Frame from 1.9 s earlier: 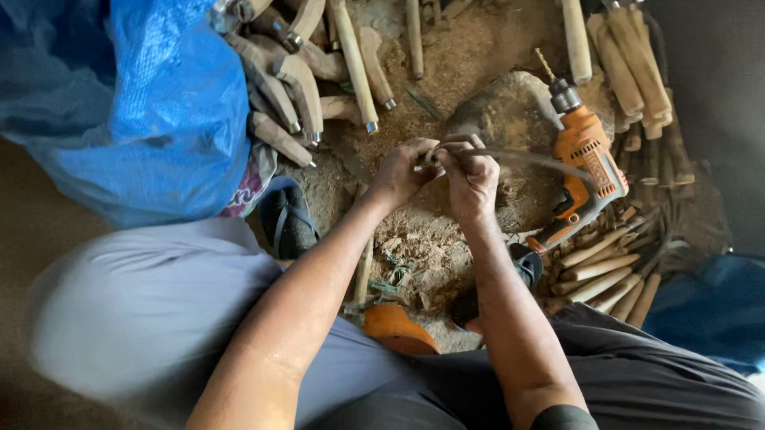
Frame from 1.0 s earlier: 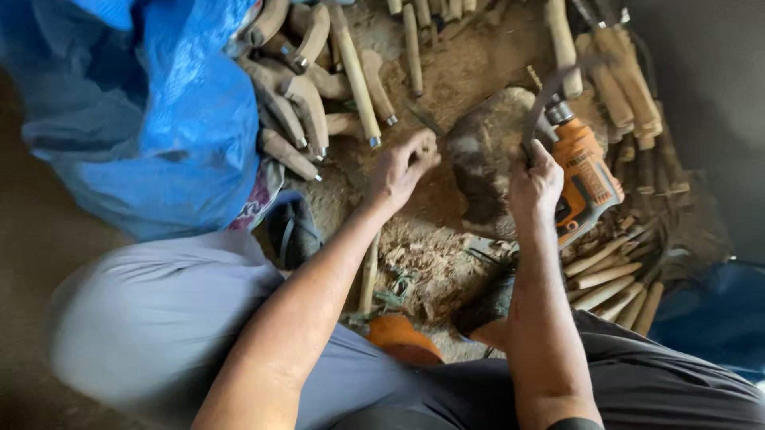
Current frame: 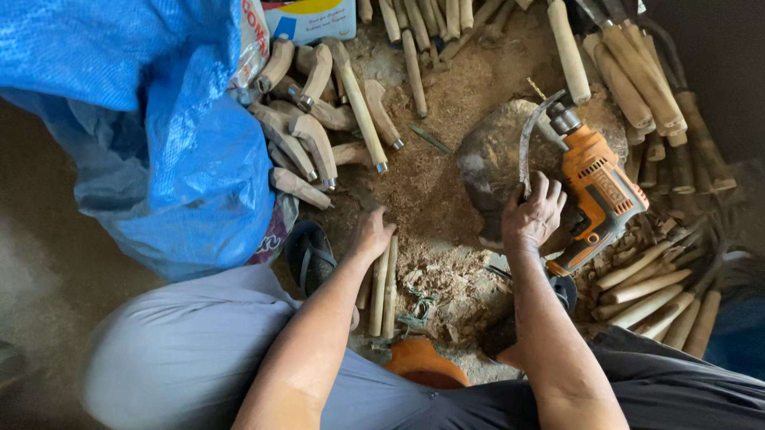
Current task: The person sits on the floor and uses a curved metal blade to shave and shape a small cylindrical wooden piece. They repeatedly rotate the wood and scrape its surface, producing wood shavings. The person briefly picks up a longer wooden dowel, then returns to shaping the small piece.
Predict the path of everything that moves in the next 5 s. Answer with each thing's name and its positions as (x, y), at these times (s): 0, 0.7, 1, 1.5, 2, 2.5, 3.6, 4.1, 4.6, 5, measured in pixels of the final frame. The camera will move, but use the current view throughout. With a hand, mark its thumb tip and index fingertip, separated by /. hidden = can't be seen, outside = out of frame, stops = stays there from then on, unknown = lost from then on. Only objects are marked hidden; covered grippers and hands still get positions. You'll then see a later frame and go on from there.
curved metal sickle blade: (525, 146) (519, 160) stops
pale wooden handle with drilled hole: hidden (408, 1) (408, 1) (408, 1) (411, 2) (435, 27) (517, 240) (488, 217) (458, 209) (448, 206)
left hand: (393, 224)/(383, 205) (409, 152)/(408, 150) (405, 135)/(406, 134) (419, 90)/(413, 87) (425, 46)/(420, 30) (429, 44)/(421, 39) (530, 262)/(533, 218) (478, 190)/(482, 160) (444, 173)/(445, 151) (419, 156)/(425, 137)
right hand: (520, 189)/(535, 174) (468, 142)/(472, 122) (454, 149)/(454, 129) (456, 139)/(459, 127) (456, 146)/(458, 133) (460, 151)/(461, 136) (461, 228)/(463, 211) (474, 269)/(451, 245) (463, 260)/(461, 234) (467, 227)/(463, 216)

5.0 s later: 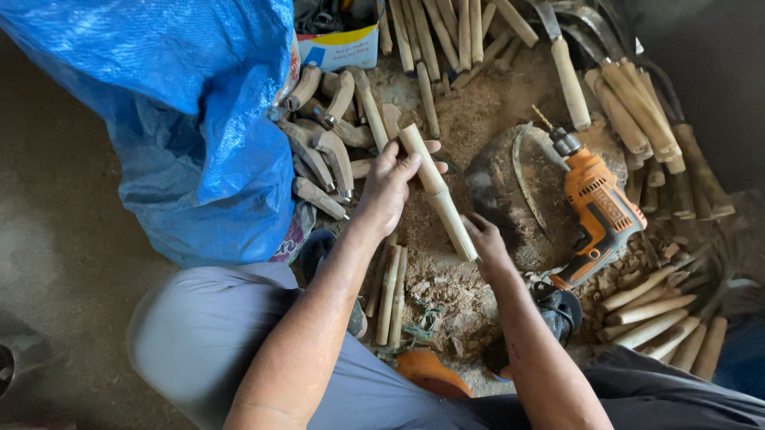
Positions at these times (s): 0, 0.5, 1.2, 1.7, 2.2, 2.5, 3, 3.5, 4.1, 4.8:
pale wooden handle with drilled hole: (438, 192) (413, 168) (422, 198) (418, 193) (418, 189) (431, 196) (443, 210) (442, 214) (439, 200) (435, 203)
left hand: (416, 152)/(422, 137) (419, 154)/(420, 140) (428, 209)/(432, 190) (426, 203)/(427, 185) (428, 199)/(427, 181) (433, 207)/(436, 185) (446, 215)/(449, 212) (447, 217)/(454, 198) (446, 212)/(449, 192) (444, 213)/(444, 191)
right hand: (463, 225)/(460, 217) (470, 250)/(471, 232) (462, 235)/(464, 219) (423, 238)/(432, 215) (437, 237)/(430, 225) (460, 203)/(462, 191) (458, 205)/(453, 194) (455, 212)/(452, 206) (449, 251)/(459, 235) (443, 242)/(443, 238)

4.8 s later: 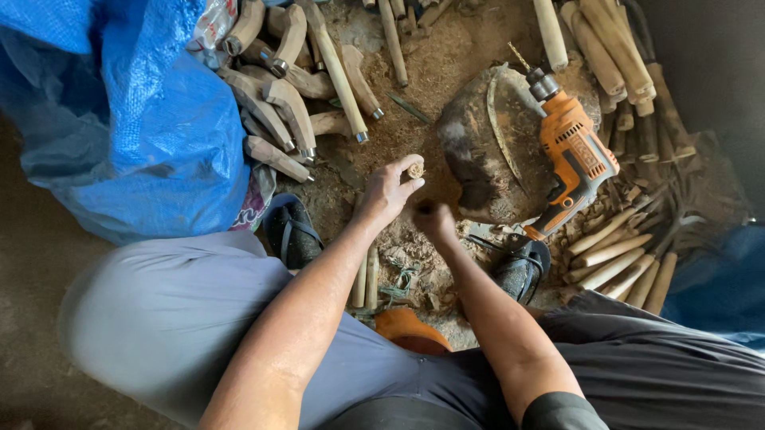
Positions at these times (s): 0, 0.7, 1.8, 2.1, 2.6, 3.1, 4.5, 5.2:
curved metal sickle blade: (496, 129) (496, 129) (496, 129) (496, 129) (496, 129) (496, 129) (503, 116) (471, 121)
pale wooden handle with drilled hole: (414, 171) (415, 171) (424, 176) (424, 180) (425, 176) (423, 171) (408, 152) (419, 167)
left hand: (423, 182)/(422, 158) (426, 180)/(425, 158) (421, 182)/(428, 175) (429, 178)/(434, 162) (425, 175)/(432, 169) (417, 166)/(428, 165) (415, 162)/(417, 151) (430, 179)/(432, 159)
right hand: (418, 212)/(417, 207) (390, 234)/(387, 210) (435, 172)/(431, 164) (435, 178)/(437, 169) (434, 178)/(433, 168) (432, 176)/(433, 170) (504, 160)/(516, 143) (482, 173)/(486, 160)

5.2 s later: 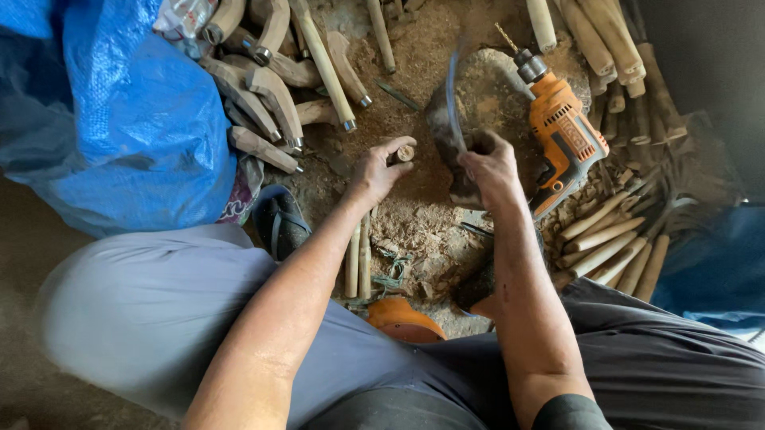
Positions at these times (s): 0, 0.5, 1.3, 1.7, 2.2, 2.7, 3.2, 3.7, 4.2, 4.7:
curved metal sickle blade: (453, 107) (523, 104) (481, 151) (515, 139) (522, 99) (489, 104) (491, 129) stops
pale wooden handle with drilled hole: (404, 154) (406, 154) (409, 157) (407, 157) (405, 152) (389, 133) (366, 115) (379, 123) (408, 149) (414, 157)
left hand: (414, 166)/(416, 146) (414, 165)/(415, 146) (417, 164)/(418, 151) (414, 162)/(414, 151) (412, 161)/(412, 148) (403, 142)/(396, 131) (385, 118)/(374, 110) (396, 128)/(387, 119) (414, 159)/(415, 143) (419, 165)/(420, 149)
right hand: (465, 158)/(469, 146) (441, 135)/(445, 123) (416, 148)/(419, 145) (435, 140)/(439, 134) (459, 128)/(467, 118) (485, 132)/(484, 122) (408, 153)/(405, 131) (400, 174)/(397, 165) (427, 151)/(427, 139) (423, 154)/(422, 135)

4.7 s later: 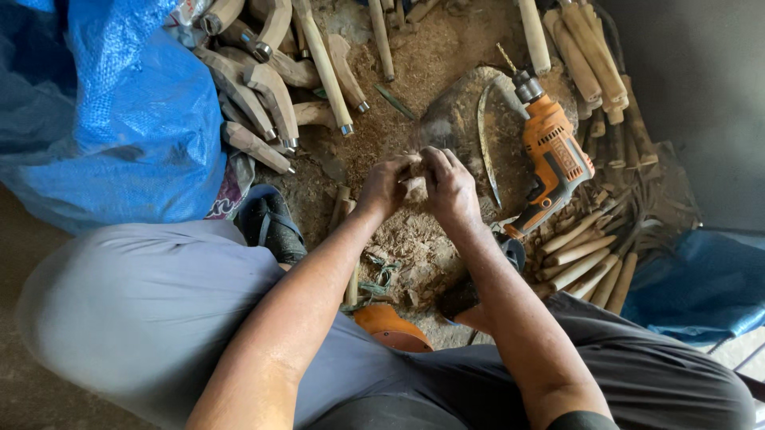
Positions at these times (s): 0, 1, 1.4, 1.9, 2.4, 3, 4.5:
pale wooden handle with drilled hole: (412, 170) (406, 174) (396, 161) (396, 163) (407, 177) (415, 177) (367, 127)
left hand: (417, 178)/(419, 162) (410, 182)/(420, 165) (409, 172)/(408, 151) (408, 174)/(408, 154) (413, 182)/(420, 166) (418, 182)/(422, 160) (371, 120)/(378, 118)
right hand: (424, 170)/(425, 151) (418, 170)/(425, 161) (412, 206)/(424, 188) (406, 197)/(402, 193) (422, 178)/(421, 168) (425, 173)/(424, 168) (399, 161)/(409, 136)

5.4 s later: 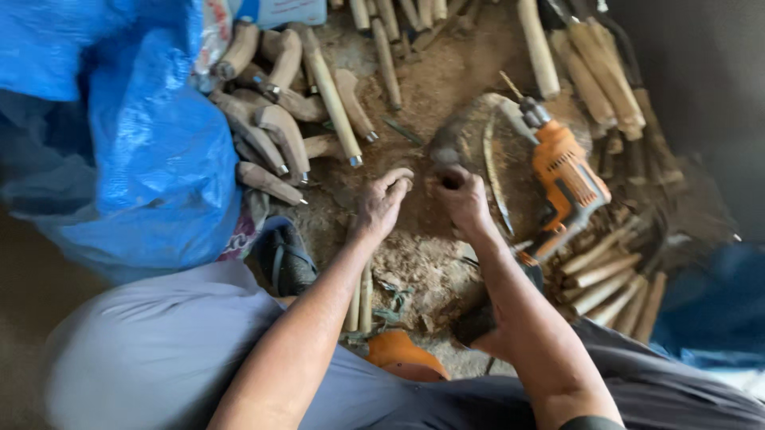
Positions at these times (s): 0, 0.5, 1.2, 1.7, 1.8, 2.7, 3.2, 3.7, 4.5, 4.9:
curved metal sickle blade: (489, 161) (489, 161) (489, 161) (489, 161) (489, 161) (499, 157) (525, 143) (506, 146) (502, 162) (502, 162)
pale wooden handle with drilled hole: (402, 184) (412, 192) (409, 194) (414, 196) (411, 194) (411, 193) (417, 195) (400, 189) (391, 175) (396, 179)
left hand: (407, 180)/(413, 175) (408, 184)/(417, 186) (415, 193)/(417, 187) (417, 196)/(421, 191) (417, 196)/(422, 192) (421, 203)/(422, 190) (428, 207)/(429, 190) (418, 195)/(419, 174) (402, 188)/(401, 167) (407, 189)/(405, 167)
right hand: (430, 189)/(430, 176) (427, 195)/(421, 182) (421, 204)/(421, 192) (431, 190)/(432, 188) (466, 182)/(468, 178) (489, 205)/(504, 188) (501, 185)/(499, 172) (505, 179)/(509, 170) (409, 229)/(405, 223) (399, 248)/(394, 245)

